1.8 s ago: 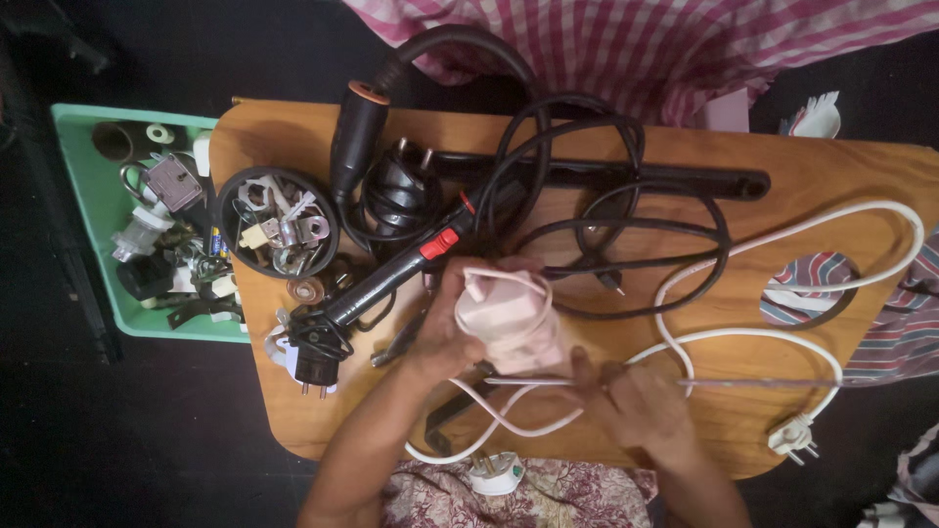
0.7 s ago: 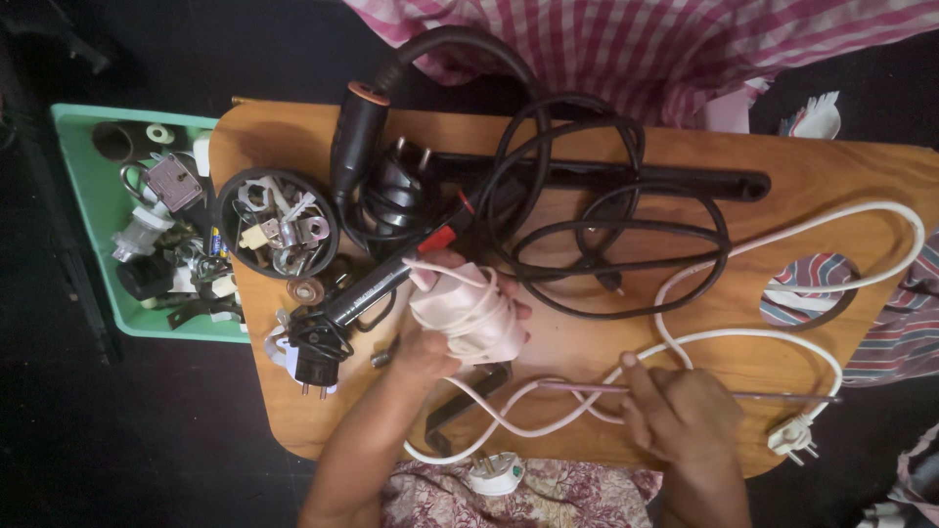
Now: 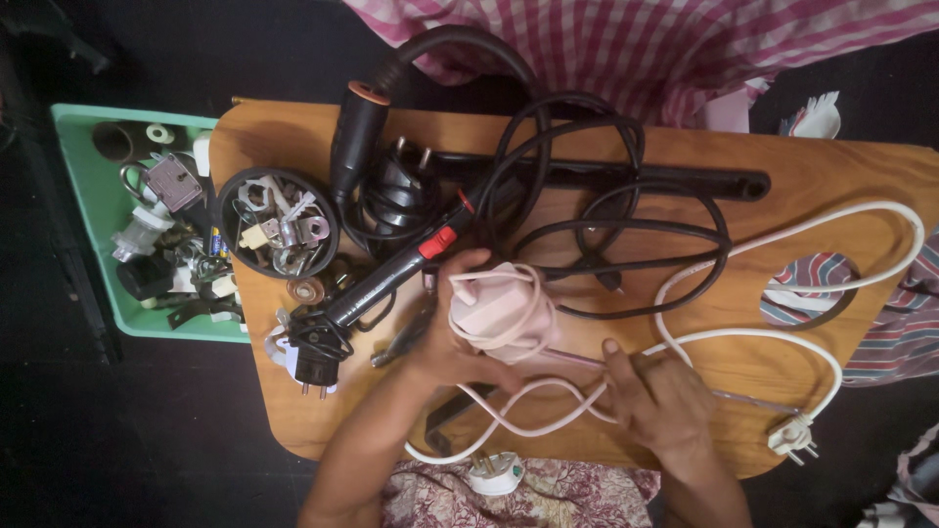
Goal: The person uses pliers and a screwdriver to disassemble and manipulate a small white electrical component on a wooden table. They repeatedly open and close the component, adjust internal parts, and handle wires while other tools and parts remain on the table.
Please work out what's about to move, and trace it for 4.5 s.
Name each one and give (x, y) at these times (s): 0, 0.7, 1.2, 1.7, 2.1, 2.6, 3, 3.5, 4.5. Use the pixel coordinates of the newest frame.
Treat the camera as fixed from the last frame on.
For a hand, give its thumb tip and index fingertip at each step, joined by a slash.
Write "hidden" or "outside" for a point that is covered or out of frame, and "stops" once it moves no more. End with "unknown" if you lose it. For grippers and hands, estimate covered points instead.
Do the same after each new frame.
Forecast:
white charger with wrapped cord: (503, 312) (548, 329) (557, 352) (558, 346) (546, 335) (490, 318) (483, 321) (460, 327) (530, 325)
long thin metal screwdriver rod: (668, 383) (667, 390) (645, 391) (637, 381) (634, 385) (682, 397) (670, 399) (668, 380) (649, 331)
left hand: (509, 393)/(483, 255) (552, 394)/(543, 289) (558, 404)/(572, 327) (558, 395)/(567, 316) (546, 394)/(545, 303) (474, 361)/(470, 265) (451, 360)/(475, 241) (468, 352)/(451, 230) (533, 375)/(514, 298)
right hand: (594, 374)/(609, 345) (594, 386)/(624, 350) (564, 416)/(581, 372) (571, 393)/(578, 364) (560, 397)/(578, 359) (628, 372)/(631, 359) (603, 388)/(605, 366) (550, 407)/(572, 380) (579, 349)/(568, 332)

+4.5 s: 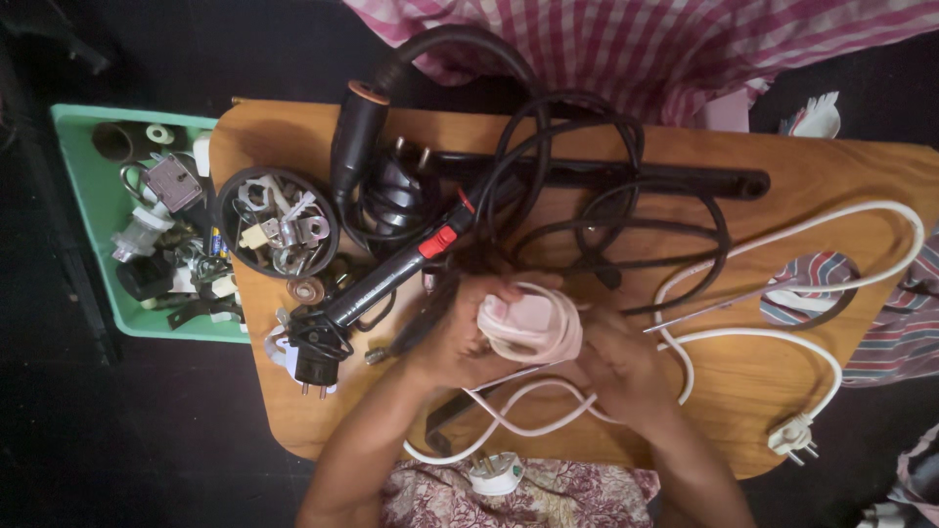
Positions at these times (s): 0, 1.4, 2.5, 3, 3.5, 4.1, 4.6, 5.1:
white charger with wrapped cord: (530, 326) (541, 335) (584, 328) (578, 349) (591, 331) stops
dark metal pliers: (448, 286) (448, 286) (496, 306) (496, 344) (540, 381) (595, 377) (718, 391) (623, 352)
left hand: (533, 376)/(514, 299) (543, 371)/(525, 295) (471, 316)/(492, 268) (462, 336)/(496, 312) (504, 352)/(511, 327) (530, 381)/(549, 360) (526, 350)/(541, 315) (539, 376)/(547, 352)
right hand: (579, 350)/(568, 333) (555, 382)/(573, 310) (607, 351)/(611, 318) (605, 350)/(610, 316) (560, 445)/(546, 379) (622, 400)/(609, 383) (722, 411)/(672, 422) (652, 372)/(628, 394)

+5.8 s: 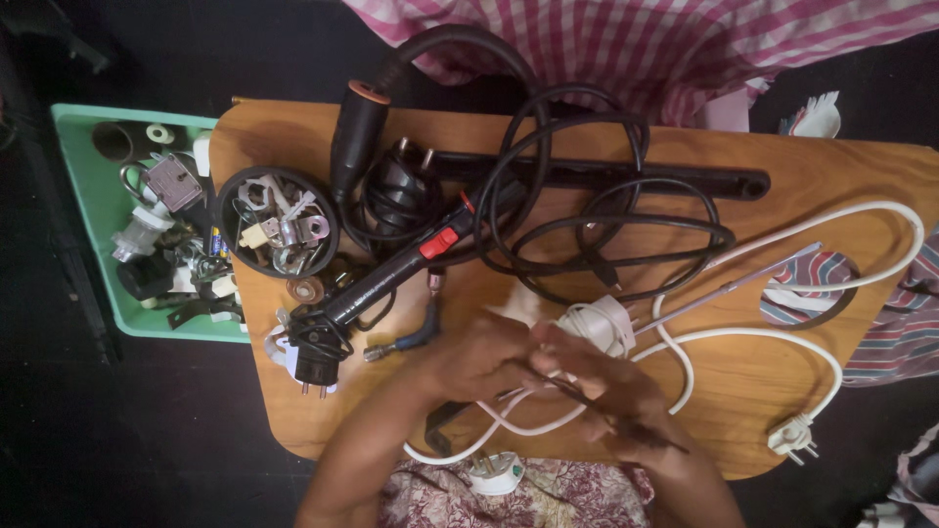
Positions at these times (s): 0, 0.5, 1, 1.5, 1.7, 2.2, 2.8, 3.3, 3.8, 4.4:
dark metal pliers: (609, 414) (635, 390) (661, 433) (575, 342) (560, 320) (516, 296) (530, 291) stops
shiny cylindrical metal motor part: hidden hidden hidden hidden hidden (192, 267) (82, 328) (525, 407) (549, 318) (532, 371)
left hand: (541, 382)/(542, 372) (553, 385)/(539, 374) (563, 405)/(551, 375) (179, 328)/(190, 333) (181, 287)/(171, 284) (212, 253)/(186, 251) (57, 353)/(74, 334) (468, 377)/(502, 373) (513, 311)/(531, 297) (525, 405)/(543, 343)
right hand: (620, 449)/(579, 433) (655, 443)/(571, 373) (625, 434)/(584, 388) (573, 393)/(559, 349) (554, 368)/(559, 343) (541, 362)/(554, 337) (544, 371)/(548, 346) (587, 421)/(596, 374) (586, 345)/(598, 300) (572, 407)/(586, 377)

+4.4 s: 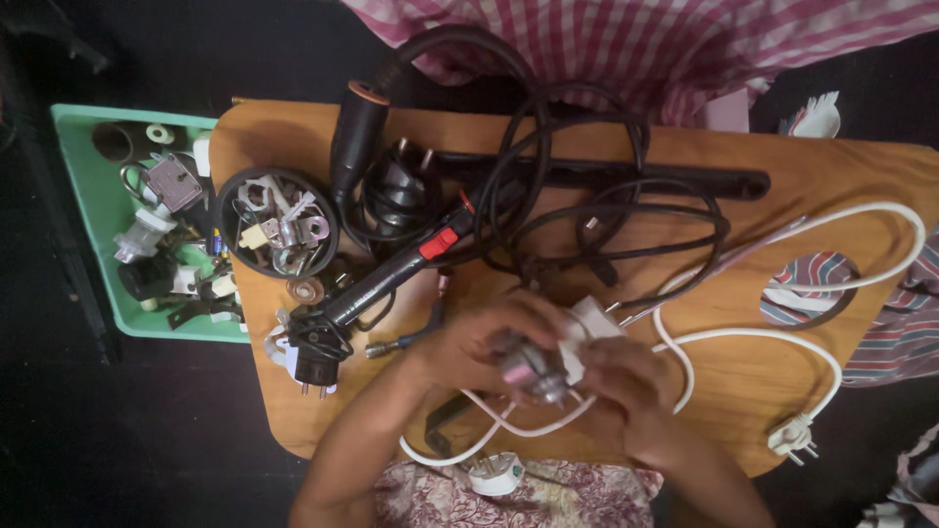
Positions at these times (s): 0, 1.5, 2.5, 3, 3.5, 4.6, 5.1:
shiny cylindrical metal motor part: (530, 370) (525, 341) (539, 348) (528, 340) (540, 351) (543, 376) (581, 315)
left hand: (522, 403)/(540, 341) (528, 378)/(544, 322) (531, 376)/(530, 333) (520, 358)/(523, 324) (536, 380)/(537, 335) (533, 393)/(536, 342) (537, 349)/(547, 328)
right hand: (570, 405)/(584, 376) (559, 361)/(572, 347) (571, 351)/(582, 328) (555, 362)/(575, 346) (578, 352)/(577, 330) (550, 400)/(568, 348) (595, 328)/(597, 289)

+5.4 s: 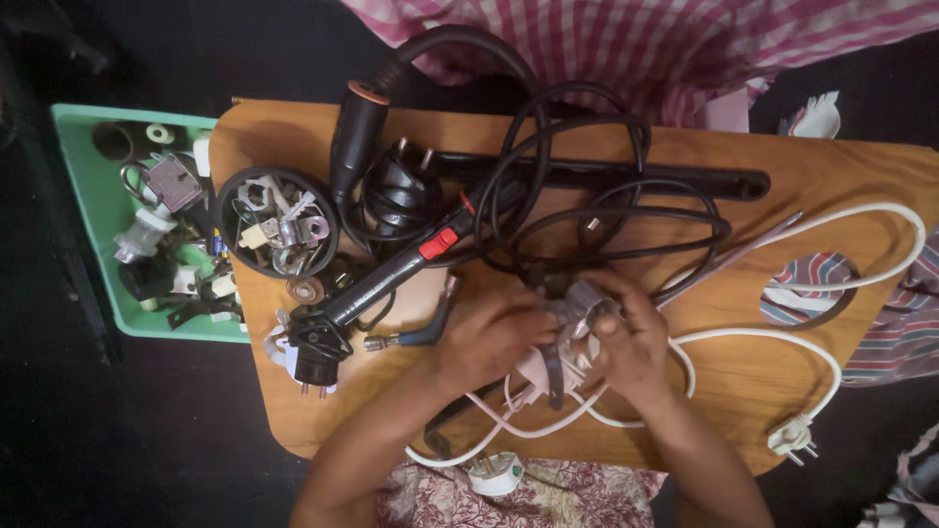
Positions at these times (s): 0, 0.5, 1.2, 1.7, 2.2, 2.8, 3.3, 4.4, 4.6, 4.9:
shiny cylindrical metal motor part: (578, 307) (587, 315) (578, 346) (555, 325) (546, 326) (562, 338) (543, 293) (544, 312) (559, 319) (504, 302)
left hand: (538, 334)/(543, 316) (554, 343)/(554, 295) (553, 360)/(553, 318) (540, 337)/(539, 307) (529, 332)/(535, 311) (542, 355)/(543, 305) (516, 302)/(521, 270) (519, 317)/(523, 282) (535, 337)/(542, 292) (512, 325)/(495, 287)
right hand: (601, 323)/(591, 281) (588, 320)/(599, 287) (573, 374)/(604, 330) (570, 349)/(580, 346) (551, 350)/(560, 351) (575, 356)/(593, 326) (584, 323)/(586, 300) (579, 343)/(593, 325) (594, 331)/(600, 309) (613, 372)/(623, 336)

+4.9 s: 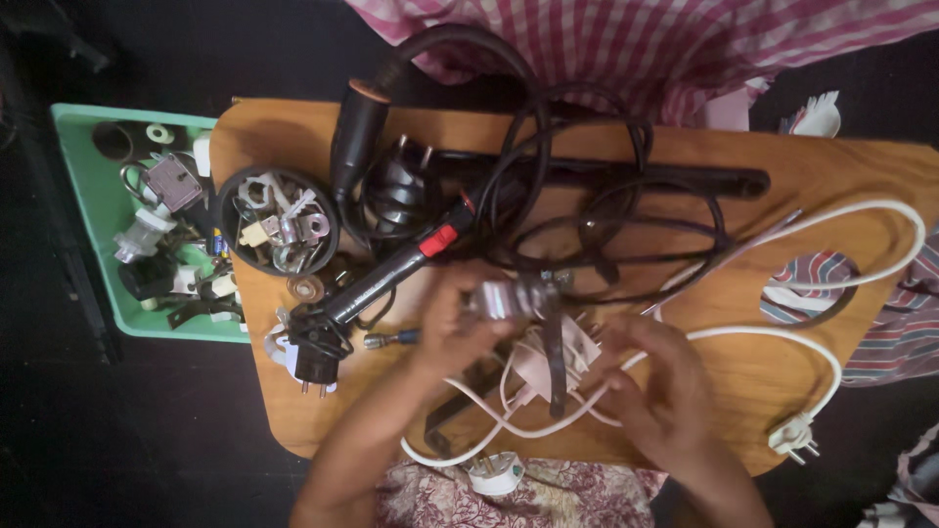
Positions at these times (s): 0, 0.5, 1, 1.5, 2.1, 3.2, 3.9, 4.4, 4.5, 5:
dark metal pliers: (553, 320) (545, 320) (540, 425) (506, 333) (516, 365) (531, 420) (539, 394) (531, 393) (521, 393) (472, 423)
shiny cylindrical metal motor part: (506, 301) (498, 322) (462, 305) (427, 333) (448, 338) (443, 347) (488, 366) (491, 364) (487, 358) (450, 369)
left hand: (514, 323)/(497, 285) (495, 338)/(487, 303) (423, 311)/(452, 280) (435, 317)/(476, 321) (428, 309)/(467, 321) (410, 309)/(467, 321) (496, 336)/(508, 338) (493, 331)/(508, 326) (474, 328)/(504, 325) (409, 354)/(458, 334)
right hand: (615, 371)/(625, 335) (558, 362)/(571, 336) (588, 486)/(584, 466) (489, 386)/(503, 371) (501, 375)/(522, 333) (547, 427)/(571, 411) (552, 405)/(578, 399) (551, 395)/(568, 397) (544, 398)/(562, 397) (508, 419)/(516, 424)

